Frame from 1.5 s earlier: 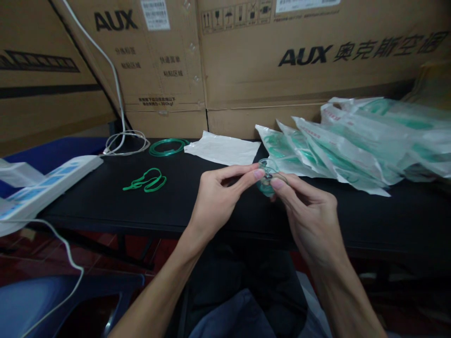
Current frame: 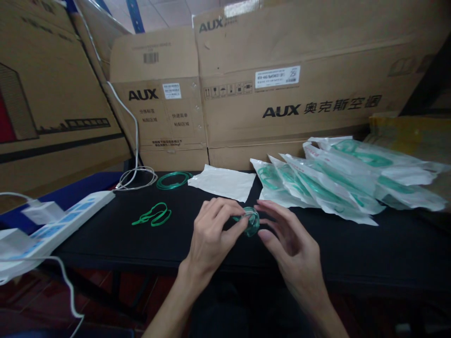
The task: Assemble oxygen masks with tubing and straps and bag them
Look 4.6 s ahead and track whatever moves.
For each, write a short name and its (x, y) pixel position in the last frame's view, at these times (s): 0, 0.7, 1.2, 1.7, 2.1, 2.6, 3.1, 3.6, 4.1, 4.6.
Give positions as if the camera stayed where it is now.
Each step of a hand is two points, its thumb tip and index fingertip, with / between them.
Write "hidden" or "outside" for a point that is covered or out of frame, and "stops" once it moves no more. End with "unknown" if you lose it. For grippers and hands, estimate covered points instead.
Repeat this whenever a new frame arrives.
left hand: (245, 215)/(243, 218) (247, 219)/(247, 222) (245, 215)/(240, 222) (243, 213)/(250, 210) (243, 213)/(249, 211) (245, 214)/(249, 211) (246, 217)/(252, 213) (248, 218)/(251, 217) stops
right hand: (259, 227)/(262, 204) (258, 229)/(255, 218) (253, 228)/(252, 210) (253, 220)/(245, 211) (256, 219)/(246, 215) (255, 219)/(249, 216) (252, 222)/(251, 205) (258, 222)/(250, 205) (258, 223)/(251, 206) (262, 224)/(258, 219)

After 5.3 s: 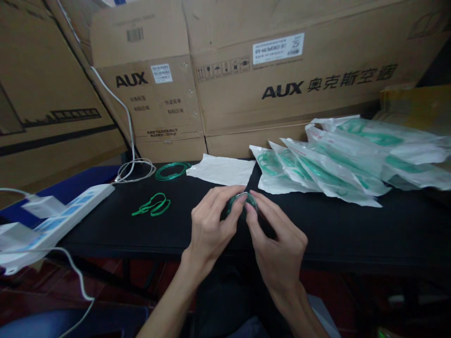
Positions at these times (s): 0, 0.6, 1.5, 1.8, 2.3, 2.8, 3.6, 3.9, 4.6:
clear green oxygen mask: (242, 204) (236, 204) (239, 209) (237, 206) (240, 199) (244, 193) (249, 191) (252, 191) (255, 198)
left hand: (242, 199)/(247, 193) (238, 194)/(238, 197) (246, 197)/(248, 198) (237, 188)/(240, 189) (234, 185)/(239, 181) (232, 184)/(242, 183) (239, 195)/(242, 180) (245, 202)/(242, 180) (154, 198)/(154, 196)
right hand: (252, 208)/(245, 196) (244, 210)/(236, 202) (251, 203)/(244, 202) (263, 189)/(243, 190) (248, 202)/(242, 193) (254, 198)/(259, 187) (252, 198)/(256, 179) stops

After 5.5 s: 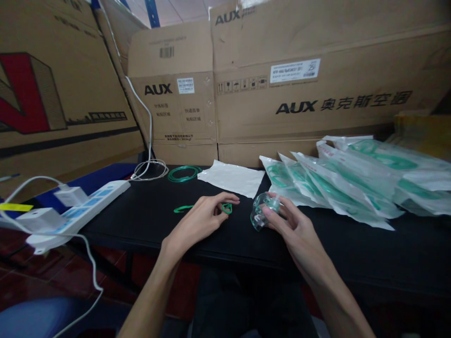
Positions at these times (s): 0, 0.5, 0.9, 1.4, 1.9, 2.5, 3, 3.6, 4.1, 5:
clear green oxygen mask: (264, 211) (261, 215) (255, 228) (269, 215) (264, 216) (265, 214) (266, 214) (260, 215) (251, 218) (250, 221)
green elastic strap: (221, 207) (230, 214) (230, 214) (235, 211) (229, 209) (224, 209) (225, 210) (224, 211) (229, 210) (248, 219)
left hand: (230, 211)/(241, 200) (241, 214)/(247, 205) (239, 213)/(249, 207) (245, 215)/(252, 203) (252, 210)/(254, 210) (252, 209)/(252, 208) (251, 207)/(253, 207) (252, 207)/(253, 204) (255, 219)/(260, 205) (258, 227)/(264, 214)
right hand: (264, 208)/(264, 195) (265, 210)/(259, 201) (258, 220)/(250, 213) (279, 201)/(262, 203) (273, 206)/(262, 202) (275, 205)/(261, 198) (275, 204)/(261, 198) (267, 208)/(258, 197) (259, 213)/(262, 194) (262, 216)/(261, 217)

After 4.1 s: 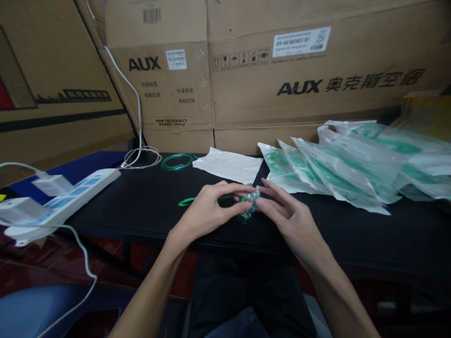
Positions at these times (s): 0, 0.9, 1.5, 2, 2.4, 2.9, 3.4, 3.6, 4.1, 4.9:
clear green oxygen mask: (249, 205) (247, 208) (241, 207) (244, 208) (245, 206) (245, 209) (246, 210) (245, 210) (244, 210) (233, 207)
green elastic strap: (225, 197) (246, 206) (246, 204) (245, 204) (246, 204) (235, 208) (231, 206) (226, 204) (242, 205) (237, 201)
left hand: (252, 206)/(258, 192) (256, 214)/(262, 201) (252, 213)/(256, 202) (252, 209)/(258, 199) (254, 209)/(260, 200) (251, 211)/(257, 193) (248, 203)/(256, 191) (247, 201)/(259, 195) (262, 217)/(261, 202) (245, 208)/(247, 197)
right hand: (257, 199)/(260, 181) (260, 203)/(259, 204) (263, 201)/(261, 205) (254, 205)/(255, 204) (255, 204)/(256, 206) (253, 208)/(255, 207) (257, 206)/(255, 207) (256, 207)/(254, 208) (255, 208)/(254, 209) (266, 199)/(267, 202)

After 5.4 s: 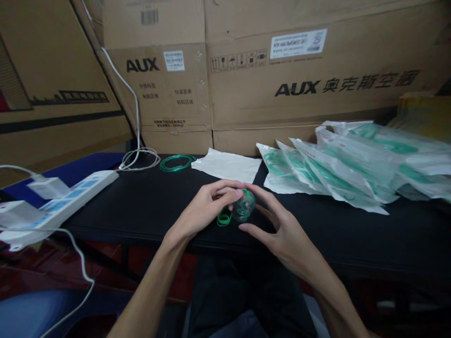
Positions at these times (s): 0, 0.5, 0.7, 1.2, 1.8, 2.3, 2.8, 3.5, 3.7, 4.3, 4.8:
clear green oxygen mask: (243, 206) (247, 204) (247, 204) (255, 203) (269, 201) (265, 206) (262, 206) stops
green elastic strap: (225, 218) (227, 213) (226, 213) (229, 210) (189, 190) (229, 217) (229, 220) (230, 218) (230, 219) (231, 217) (239, 205)
left hand: (245, 193)/(249, 188) (197, 183)/(196, 184) (198, 207)/(200, 202) (196, 186)/(194, 187) (113, 150)/(119, 147) (245, 199)/(246, 201) (250, 203)/(251, 207) (253, 204)/(251, 209) (249, 201)/(249, 207) (251, 203)/(251, 210) (256, 217)/(259, 193)
right hand: (241, 223)/(243, 185) (244, 214)/(245, 194) (245, 213)/(246, 193) (254, 200)/(254, 201) (267, 187)/(268, 202) (264, 190)/(264, 203) (262, 195)/(260, 207) (261, 195)/(260, 206) (260, 195)/(261, 207) (259, 197)/(260, 205) (258, 196)/(256, 203)

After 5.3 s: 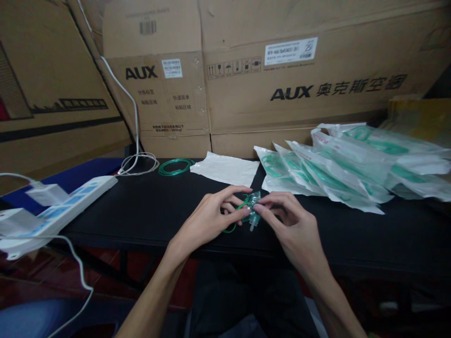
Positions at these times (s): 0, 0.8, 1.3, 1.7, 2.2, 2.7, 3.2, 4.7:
clear green oxygen mask: (252, 209) (249, 216) (242, 212) (238, 209) (246, 204) (248, 207) (263, 197) (272, 193)
green elastic strap: (235, 214) (240, 213) (238, 206) (234, 205) (223, 215) (223, 215) (238, 212) (245, 218)
left hand: (253, 212)/(254, 193) (253, 216)/(259, 208) (248, 213)/(252, 204) (244, 212)/(248, 203) (241, 197)/(240, 195) (231, 184)/(239, 198) (245, 205)/(249, 194) (216, 193)/(214, 201)
right hand: (257, 206)/(259, 205) (257, 207)/(256, 211) (269, 201)/(269, 205) (272, 198)/(272, 204) (250, 214)/(249, 185) (247, 216)/(246, 198) (269, 196)/(264, 192) (265, 186)/(273, 181)

